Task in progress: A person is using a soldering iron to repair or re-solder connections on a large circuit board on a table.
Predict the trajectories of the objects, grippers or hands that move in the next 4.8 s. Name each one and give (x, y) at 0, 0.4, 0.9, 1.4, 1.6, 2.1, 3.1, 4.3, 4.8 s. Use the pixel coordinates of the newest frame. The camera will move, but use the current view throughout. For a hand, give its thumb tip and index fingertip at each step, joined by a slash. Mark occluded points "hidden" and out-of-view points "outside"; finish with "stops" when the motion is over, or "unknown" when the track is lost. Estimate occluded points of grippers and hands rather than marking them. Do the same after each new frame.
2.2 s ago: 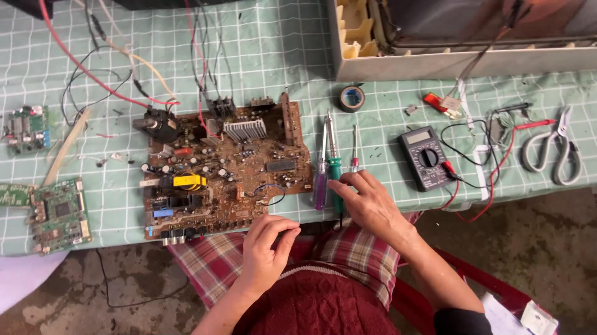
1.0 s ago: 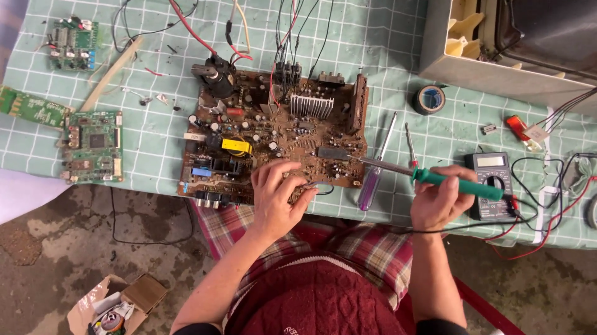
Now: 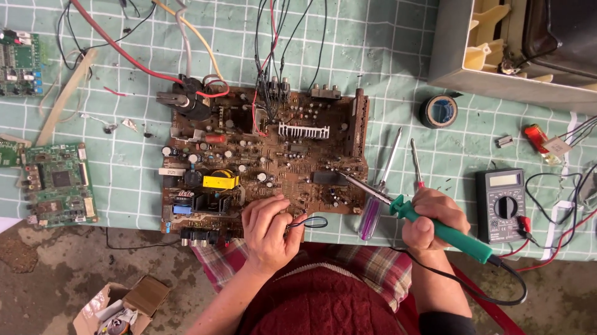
green soldering iron: (413, 214) (411, 214) (402, 216) (428, 203) (428, 201) (430, 207) (438, 208) (395, 262) (405, 260)
right hand: (424, 222)/(421, 214) (420, 227)/(420, 215) (402, 225)/(407, 216) (448, 203)/(444, 202) (445, 200)/(441, 200) (448, 205)/(443, 205) (455, 206)/(447, 205) (386, 262)/(393, 260) (399, 265)/(406, 261)

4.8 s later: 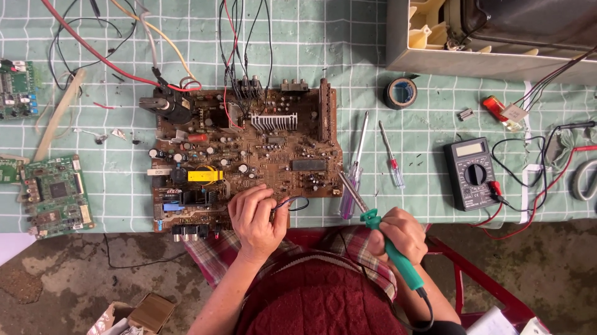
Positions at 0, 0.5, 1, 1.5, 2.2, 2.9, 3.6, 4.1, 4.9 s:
green soldering iron: (377, 227) (374, 214) (366, 206) (367, 198) (354, 182) (350, 174) (355, 149) (368, 124) (373, 152)
right hand: (373, 234)/(379, 229) (371, 219)/(378, 216) (365, 210)/(370, 204) (373, 198)/(375, 196) (349, 175)/(360, 181) (346, 164)/(356, 173) (350, 137)/(358, 143) (362, 106)/(366, 118) (376, 138)/(377, 148)

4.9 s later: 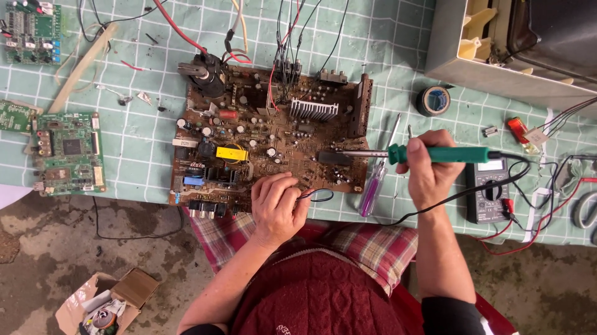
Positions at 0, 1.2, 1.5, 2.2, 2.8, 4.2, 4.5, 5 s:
green soldering iron: (409, 154) (400, 211) (392, 225) (391, 206) (403, 187) (427, 189) (414, 199) (422, 206)
right hand: (415, 140)/(411, 151) (403, 210)/(406, 214) (391, 226)/(394, 224) (392, 201)/(390, 200) (404, 176)/(408, 186) (432, 178)/(432, 186) (419, 190)/(419, 195) (432, 201)/(429, 203)

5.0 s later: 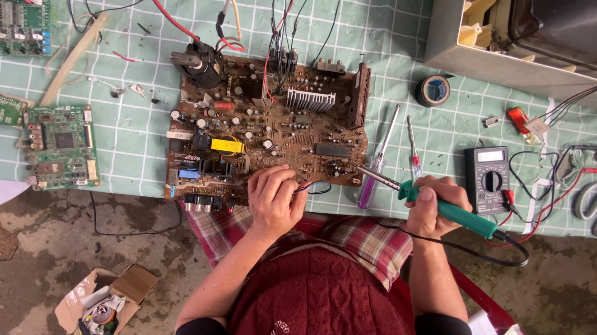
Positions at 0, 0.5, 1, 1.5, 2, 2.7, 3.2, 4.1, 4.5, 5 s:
green soldering iron: (420, 196) (417, 198) (416, 203) (410, 211) (409, 210) (359, 212) (354, 217) (345, 191) (352, 181) (340, 179)
looped black and blue wire bundle: (318, 186) (319, 186) (321, 182) (318, 184) (320, 181) (318, 200) (319, 200) (319, 207) stops
left hand: (310, 182)/(296, 191) (310, 183)/(297, 190) (310, 179)/(299, 183) (308, 187)/(301, 184) (308, 184)/(302, 182) (307, 213)/(303, 204) (300, 205)/(302, 200) stops
right hand: (430, 192)/(427, 194) (423, 193)/(421, 197) (425, 203)/(423, 202) (421, 215)/(420, 208) (413, 206)/(418, 211) (356, 217)/(362, 211) (345, 221)/(356, 213) (340, 193)/(349, 186) (348, 181)/(357, 178) (332, 174)/(342, 178)

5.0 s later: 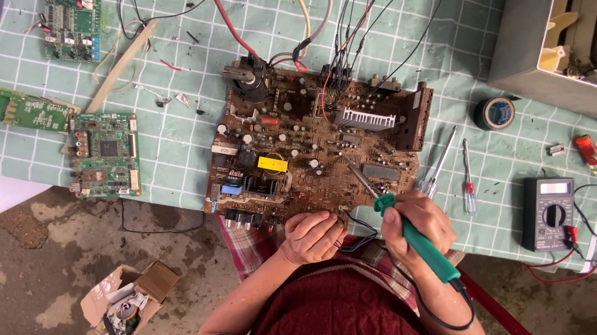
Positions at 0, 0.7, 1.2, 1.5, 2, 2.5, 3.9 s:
green soldering iron: (395, 214) (400, 218) (401, 215) (407, 213) (413, 203) (427, 199) (398, 204)
looped black and blue wire bundle: (362, 235) (363, 236) (363, 235) (363, 235) (363, 228) (370, 219) (370, 219)
left hand: (344, 234)/(343, 226) (345, 230)/(342, 226) (345, 233)/(345, 226) (345, 234)/(344, 226) (353, 244)/(346, 229) (315, 177)/(314, 153) (313, 170)/(318, 161)
right hand: (386, 209)/(395, 213) (395, 217)/(404, 217) (395, 207)/(403, 216) (402, 204)/(409, 213) (407, 195)/(417, 200) (429, 209)/(432, 187) (401, 206)/(401, 196)

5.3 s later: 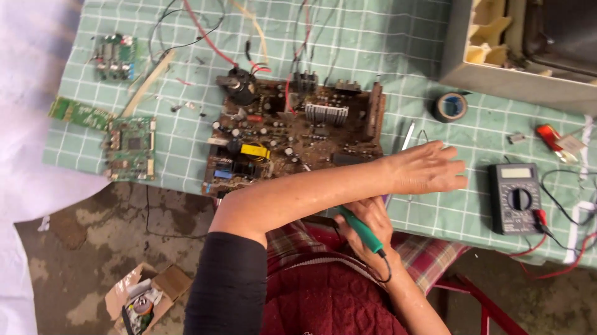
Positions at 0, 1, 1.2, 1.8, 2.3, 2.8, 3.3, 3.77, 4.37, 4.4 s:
green soldering iron: (345, 212) (348, 183) (351, 183) (348, 192) (335, 205) (337, 221) (339, 220) (340, 217) (354, 206) (354, 205)
small screwdriver with red and clear handle: hidden (264, 162) (267, 174) (269, 176) (272, 182) (275, 193) (272, 198) (274, 197) (274, 186) (275, 185)
left hand: (448, 174)/(450, 180) (260, 169)/(256, 160) (265, 179)/(263, 173) (266, 185)/(264, 177) (271, 190)/(268, 183) (276, 204)/(271, 196) (271, 209)/(267, 202) (271, 207)/(270, 201) (269, 192)/(267, 186) (271, 191)/(270, 185)
right hand: (337, 217)/(343, 203) (346, 186)/(351, 179) (352, 186)/(356, 179) (348, 197)/(355, 191) (332, 213)/(339, 202) (334, 233)/(340, 217) (337, 229)/(343, 216) (339, 223)/(346, 212) (355, 207)/(360, 200) (354, 206)/(359, 200)

